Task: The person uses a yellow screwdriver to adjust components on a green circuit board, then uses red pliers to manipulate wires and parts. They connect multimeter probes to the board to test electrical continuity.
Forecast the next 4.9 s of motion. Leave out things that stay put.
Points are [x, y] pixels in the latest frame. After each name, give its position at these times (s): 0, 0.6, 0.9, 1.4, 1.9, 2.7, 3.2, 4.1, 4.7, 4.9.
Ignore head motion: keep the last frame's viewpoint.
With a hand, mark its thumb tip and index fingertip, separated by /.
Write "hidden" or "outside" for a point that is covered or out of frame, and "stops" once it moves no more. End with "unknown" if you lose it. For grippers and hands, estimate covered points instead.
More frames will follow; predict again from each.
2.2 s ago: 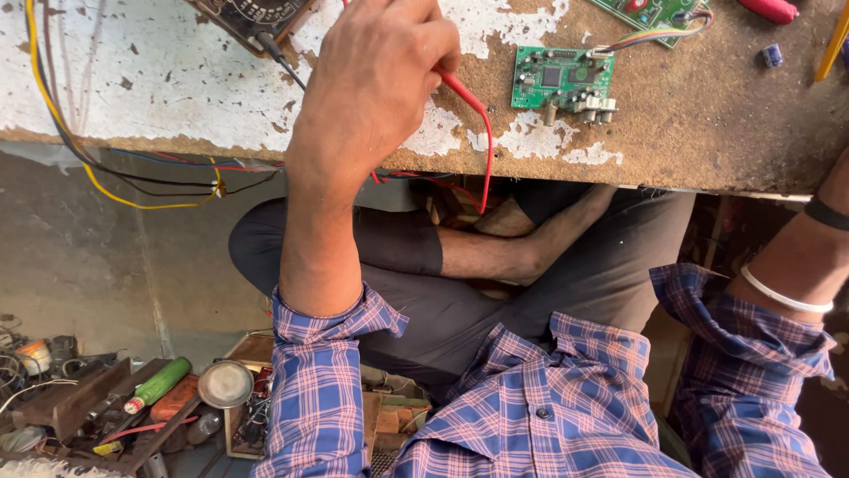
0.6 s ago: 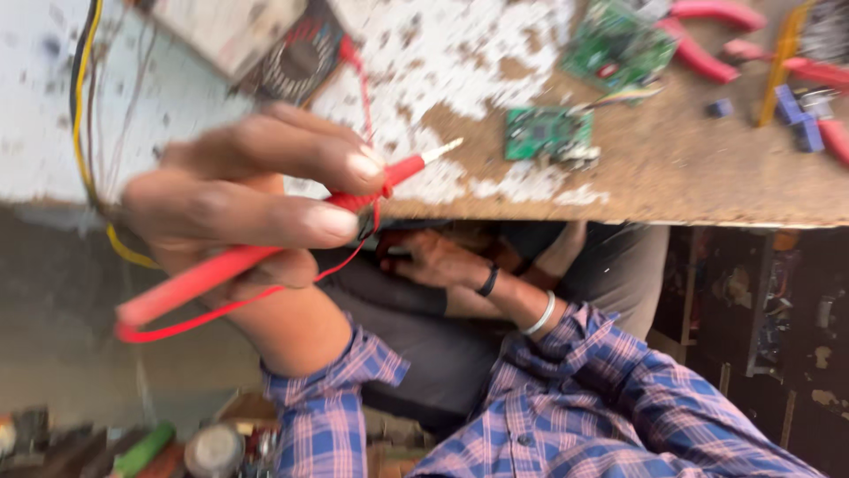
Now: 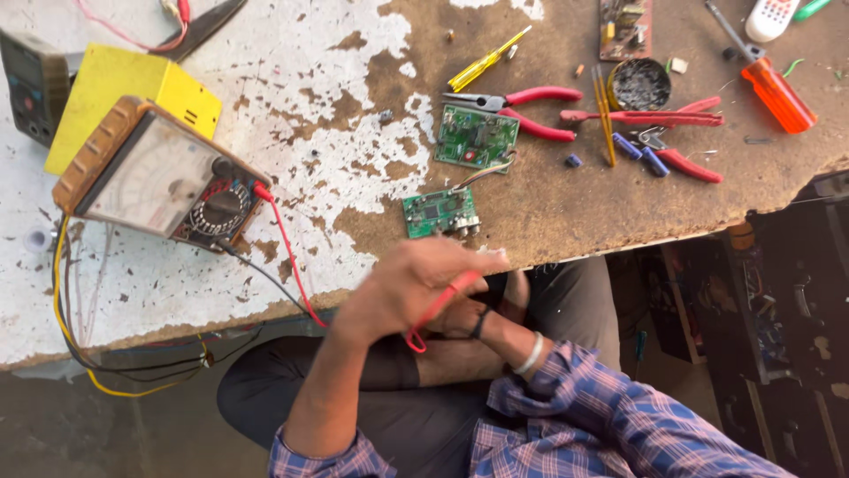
red multimeter probe: [454, 289] [429, 314] [302, 333] [323, 295] [396, 251] [405, 255] stops
black multimeter probe: hidden [469, 323] [580, 290] [748, 188] [582, 159] [555, 163] [540, 189] [520, 194] [524, 197] [501, 209]
left hand: [475, 287]/[500, 259] [442, 310]/[438, 291] [311, 340]/[308, 308] [312, 307]/[345, 283] [402, 263]/[408, 236] [420, 261]/[425, 238] stops
right hand: [416, 293]/[413, 279] [460, 334]/[447, 318] [600, 252]/[595, 240] [791, 211]/[727, 163] [620, 161]/[593, 163] [583, 175]/[557, 183] [572, 183]/[549, 189] [537, 195]/[525, 194] [545, 205]/[532, 198] [514, 221]/[506, 205]

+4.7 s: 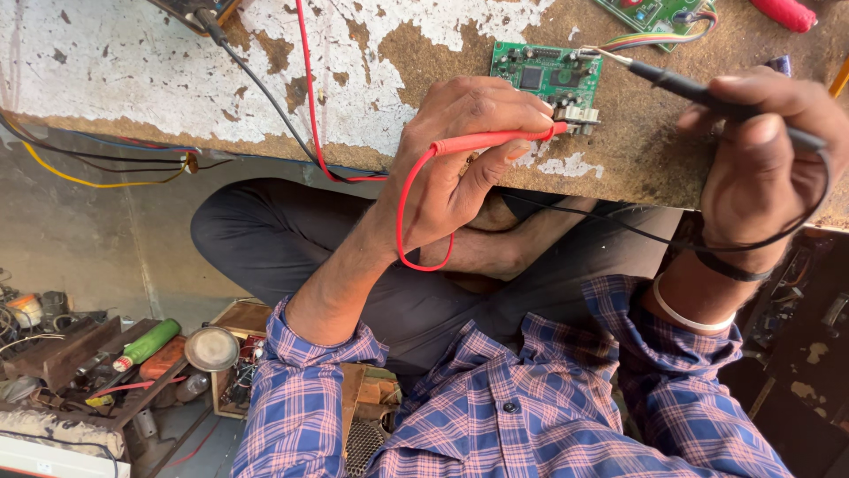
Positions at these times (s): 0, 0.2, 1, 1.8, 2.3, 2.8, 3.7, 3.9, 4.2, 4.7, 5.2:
black multimeter probe: [712, 100] [673, 109] [632, 129] [642, 134] [610, 123] [612, 119] [697, 118] [695, 119] [693, 118] [685, 118] [700, 123]
right hand: [754, 127]/[714, 106] [699, 139]/[675, 104] [624, 161]/[632, 123] [642, 163]/[653, 131] [603, 162]/[616, 125] [608, 159]/[619, 125] [722, 128]/[700, 115] [721, 129]/[700, 116] [717, 127]/[696, 109] [703, 132]/[686, 110] [735, 135]/[704, 123]

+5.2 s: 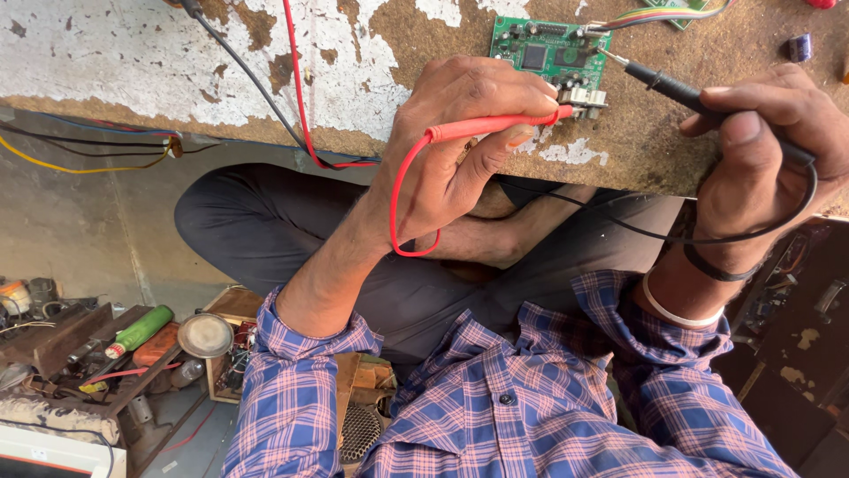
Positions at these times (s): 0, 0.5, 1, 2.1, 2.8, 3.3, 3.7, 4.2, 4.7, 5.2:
red multimeter probe: [504, 123] [506, 123] [515, 143] [521, 158] [518, 159] [525, 153] [528, 158] [535, 164] [521, 160] [523, 160]
black multimeter probe: [707, 106] [678, 104] [691, 82] [638, 81] [646, 80] [656, 69] [678, 76] [683, 94] [634, 91] [642, 82]
left hand: [530, 137]/[548, 112] [530, 137]/[545, 113] [537, 153]/[552, 125] [546, 172]/[556, 131] [542, 167]/[553, 133] [547, 158]/[567, 122] [549, 160]/[569, 129] [555, 172]/[582, 132] [545, 169]/[565, 129] [547, 169]/[564, 130]
right hand: [744, 119]/[711, 106] [739, 124]/[711, 111] [740, 96]/[706, 89] [667, 85]/[648, 81] [684, 86]/[660, 78] [693, 73]/[666, 62] [683, 93]/[696, 69] [719, 115]/[697, 76] [663, 119]/[651, 86] [666, 112]/[655, 69]

